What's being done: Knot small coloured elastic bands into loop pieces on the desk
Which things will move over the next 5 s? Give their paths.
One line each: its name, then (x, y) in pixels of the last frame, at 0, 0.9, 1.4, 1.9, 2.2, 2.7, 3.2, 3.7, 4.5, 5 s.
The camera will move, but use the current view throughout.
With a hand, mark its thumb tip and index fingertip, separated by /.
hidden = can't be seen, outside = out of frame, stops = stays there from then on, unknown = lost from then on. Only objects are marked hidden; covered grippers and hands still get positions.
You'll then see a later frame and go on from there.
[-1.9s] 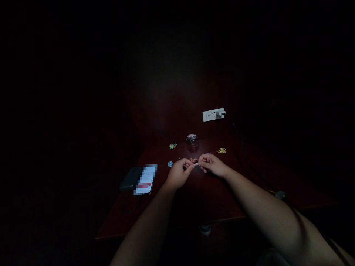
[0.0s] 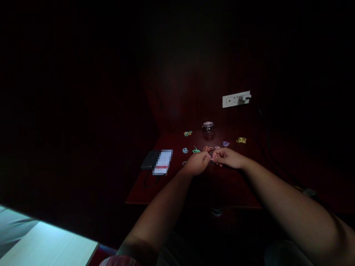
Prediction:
right hand: (212, 161)/(215, 161) (214, 157)/(216, 158) (213, 157)/(216, 158) (212, 157)/(214, 159) (213, 158)/(214, 158) (213, 158)/(215, 158) (213, 157)/(214, 159) (213, 161)/(212, 154) (212, 156)/(212, 158) (211, 159)/(212, 158)

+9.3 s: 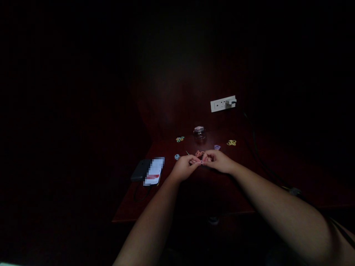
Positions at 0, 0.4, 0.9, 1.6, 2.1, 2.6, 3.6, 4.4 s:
pink elastic band loop piece: (201, 163) (202, 162) (202, 162) (202, 163) (201, 162) (201, 161) (203, 170) (202, 164)
left hand: (201, 164)/(200, 163) (201, 163)/(200, 162) (201, 163)/(201, 161) (202, 165)/(200, 163) (201, 163)/(199, 162) (200, 161)/(199, 160) (201, 174)/(201, 172) (202, 166)/(201, 165)
right hand: (201, 164)/(204, 163) (201, 165)/(203, 162) (202, 163)/(203, 162) (202, 162)/(204, 162) (202, 162)/(203, 161) (202, 164)/(205, 164) (205, 169)/(208, 172) (202, 166)/(207, 168)

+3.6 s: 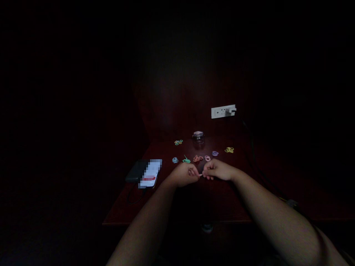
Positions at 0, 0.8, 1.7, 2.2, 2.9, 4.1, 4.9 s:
pink elastic band loop piece: (201, 175) (200, 169) (200, 165) (197, 160) (199, 165) stops
left hand: (198, 179)/(198, 177) (200, 171)/(199, 170) (199, 166)/(198, 166) (196, 161)/(195, 162) (200, 166)/(198, 167) stops
right hand: (202, 174)/(205, 177) (200, 171)/(205, 173) (200, 165)/(203, 170) (201, 166)/(199, 161) (200, 166)/(200, 166) stops

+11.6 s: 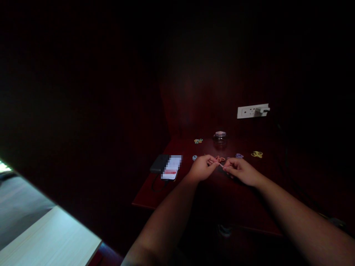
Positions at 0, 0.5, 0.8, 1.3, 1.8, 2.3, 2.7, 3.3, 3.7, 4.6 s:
pink elastic band loop piece: (221, 166) (220, 166) (222, 169) (224, 169) (224, 166) (221, 165) (233, 156) (230, 158) stops
left hand: (218, 163)/(218, 163) (218, 163)/(218, 163) (223, 169)/(221, 169) (224, 171)/(223, 170) (222, 170)/(221, 169) (217, 164)/(217, 165) (215, 163)/(215, 164) (217, 163)/(217, 165) (220, 159)/(218, 157) (219, 148)/(215, 148)
right hand: (222, 169)/(227, 172) (221, 170)/(226, 173) (222, 169)/(226, 171) (223, 169)/(225, 171) (225, 166)/(227, 168) (225, 167)/(227, 170) (236, 157)/(238, 161) (232, 158)/(235, 162) (239, 154)/(237, 159) (240, 153)/(240, 158)

